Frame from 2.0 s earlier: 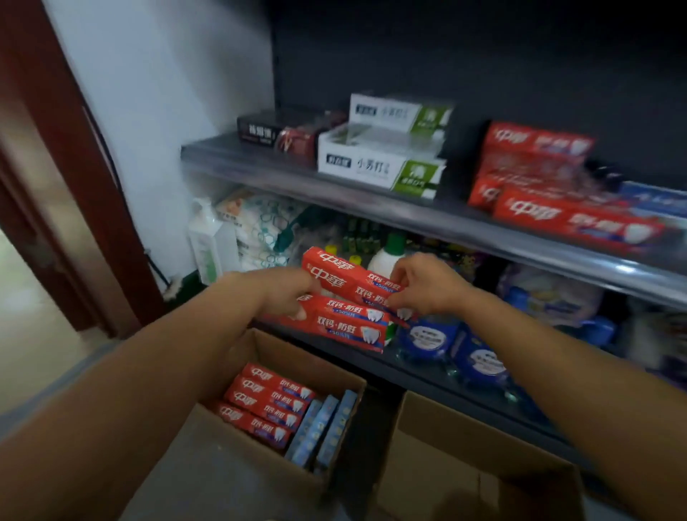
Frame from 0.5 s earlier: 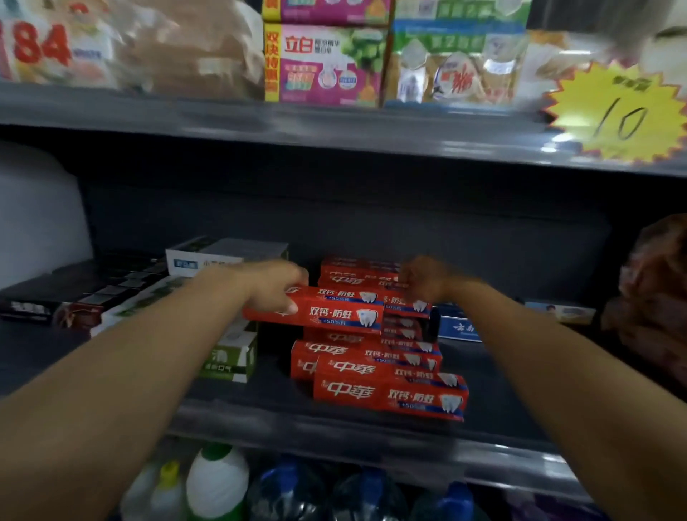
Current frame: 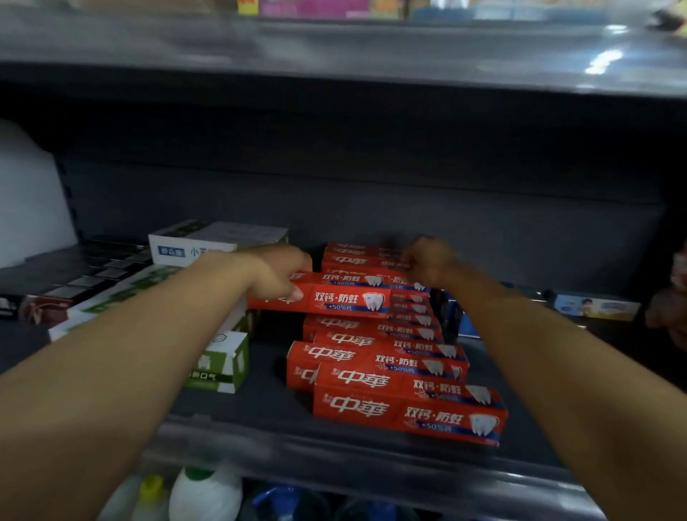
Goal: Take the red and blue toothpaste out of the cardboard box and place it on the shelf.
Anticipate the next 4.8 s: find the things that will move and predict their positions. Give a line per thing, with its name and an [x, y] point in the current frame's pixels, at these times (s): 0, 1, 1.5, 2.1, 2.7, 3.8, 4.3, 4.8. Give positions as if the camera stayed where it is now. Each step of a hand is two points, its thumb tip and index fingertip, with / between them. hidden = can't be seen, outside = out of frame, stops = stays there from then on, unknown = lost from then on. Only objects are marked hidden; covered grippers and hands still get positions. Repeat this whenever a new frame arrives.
red toothpaste box: [370, 270] [388, 273] [388, 273] [388, 273] [388, 273] hidden hidden hidden
red toothpaste box: [320, 295] [383, 296] [386, 285] [387, 288] [409, 348] hidden hidden hidden
left hand: [303, 295]/[313, 278] [363, 296]/[371, 278] [365, 283]/[367, 264] [373, 286]/[378, 275] outside outside outside outside
right hand: [405, 274]/[404, 270] [459, 285]/[463, 296] [464, 293]/[463, 302] [469, 297]/[472, 310] [486, 511]/outside outside outside outside

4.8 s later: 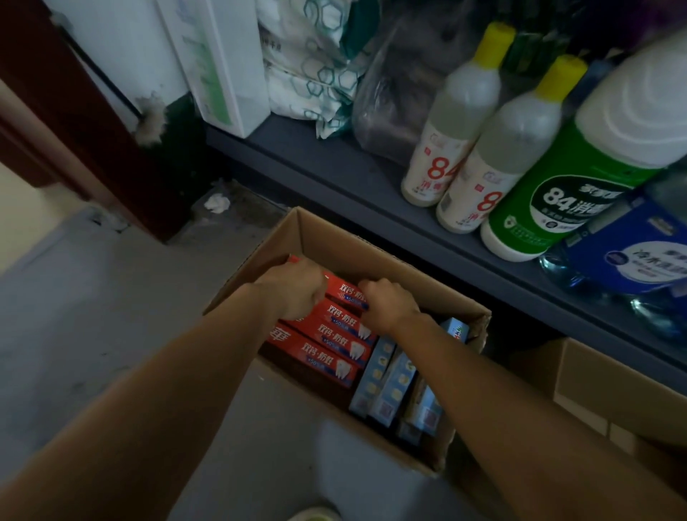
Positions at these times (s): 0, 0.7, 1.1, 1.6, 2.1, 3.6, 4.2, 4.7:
red toothpaste box: [333, 284] [349, 269] [349, 270] [350, 274] [369, 276] hidden hidden hidden
red toothpaste box: [331, 313] [329, 314] [331, 307] [332, 315] [339, 326] hidden hidden hidden
left hand: [309, 300]/[312, 304] [322, 309]/[328, 294] [317, 305]/[321, 289] [316, 316]/[325, 297] [334, 328]/[336, 317] unknown
right hand: [357, 312]/[359, 295] [381, 304]/[386, 282] [377, 302]/[382, 281] [382, 303]/[384, 283] [414, 312]/[416, 287] unknown

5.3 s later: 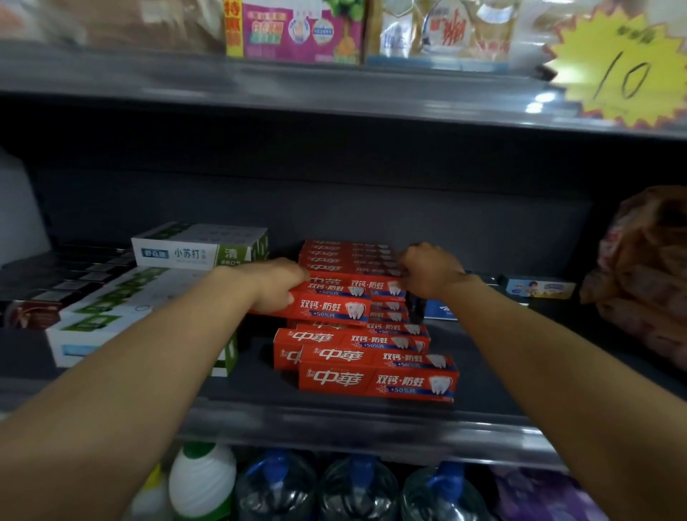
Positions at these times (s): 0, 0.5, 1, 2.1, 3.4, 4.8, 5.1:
red toothpaste box: [315, 307] [349, 306] [357, 296] [350, 298] stops
left hand: [296, 297]/[314, 281] [336, 298]/[346, 276] [347, 289]/[357, 274] [264, 446]/[275, 425] outside outside outside
right hand: [389, 282]/[399, 270] [441, 303]/[441, 314] [445, 309]/[444, 316] [420, 437]/[414, 437] outside outside outside

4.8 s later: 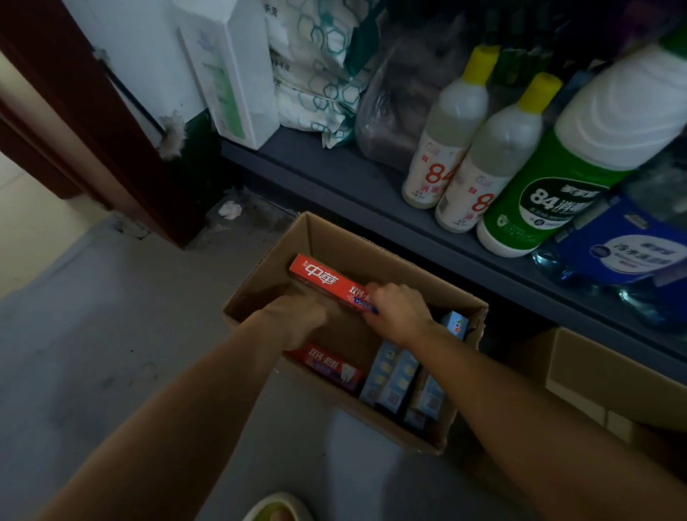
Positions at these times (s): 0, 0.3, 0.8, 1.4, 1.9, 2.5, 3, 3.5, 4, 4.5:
red toothpaste box: [332, 284] [338, 280] [347, 277] [396, 260] hidden hidden hidden hidden hidden hidden
red toothpaste box: [319, 362] [316, 358] [322, 334] [362, 319] hidden hidden hidden hidden hidden hidden
left hand: [323, 324]/[333, 312] [310, 361]/[325, 334] [321, 334]/[327, 313] [357, 324]/[369, 293] unknown
right hand: [361, 310]/[365, 288] [364, 304]/[371, 283] [371, 299]/[376, 280] [436, 293]/[444, 270] unknown

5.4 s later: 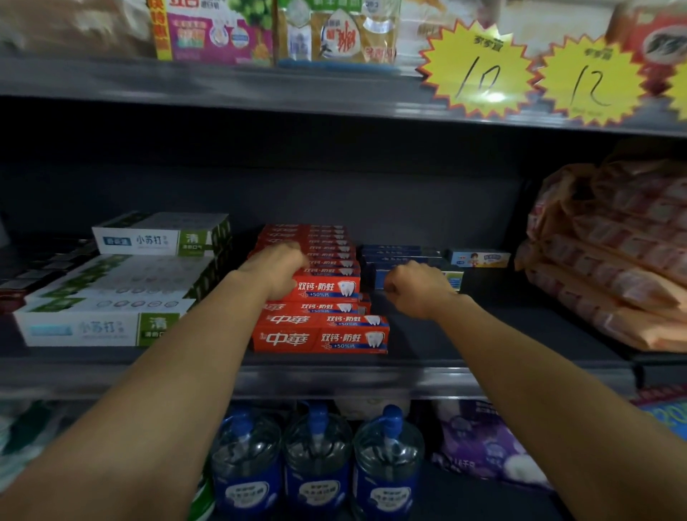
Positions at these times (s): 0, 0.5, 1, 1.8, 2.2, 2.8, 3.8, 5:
left hand: [297, 281]/[310, 265] [307, 287]/[317, 269] [300, 422]/[310, 426] outside outside outside outside outside
right hand: [391, 288]/[387, 290] [402, 294]/[401, 300] [409, 405]/[405, 402] outside outside outside outside outside

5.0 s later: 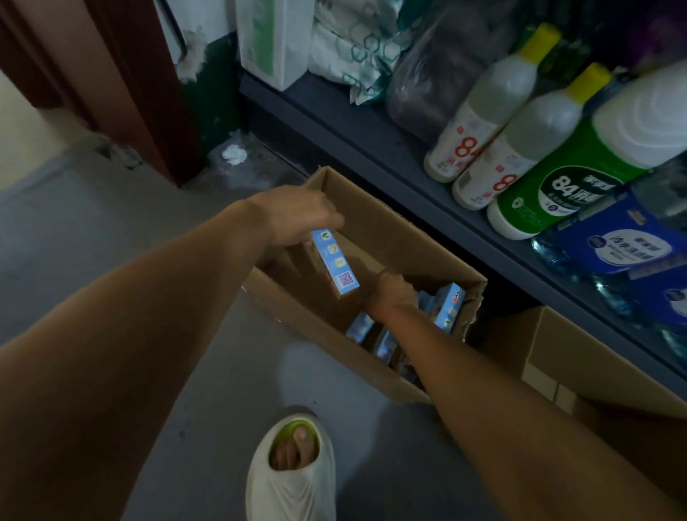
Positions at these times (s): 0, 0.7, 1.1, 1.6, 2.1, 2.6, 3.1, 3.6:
light blue toothpaste box: [330, 256] [329, 267] [343, 260] [577, 260] hidden hidden outside outside
light blue toothpaste box: [366, 320] [373, 309] [404, 280] outside hidden hidden outside outside
left hand: [312, 232]/[334, 222] [314, 245]/[337, 236] [329, 235]/[354, 220] [536, 224]/[555, 203] outside unknown
right hand: [370, 296]/[384, 279] [359, 303]/[380, 285] [381, 269]/[400, 258] [675, 285]/[683, 256] unknown

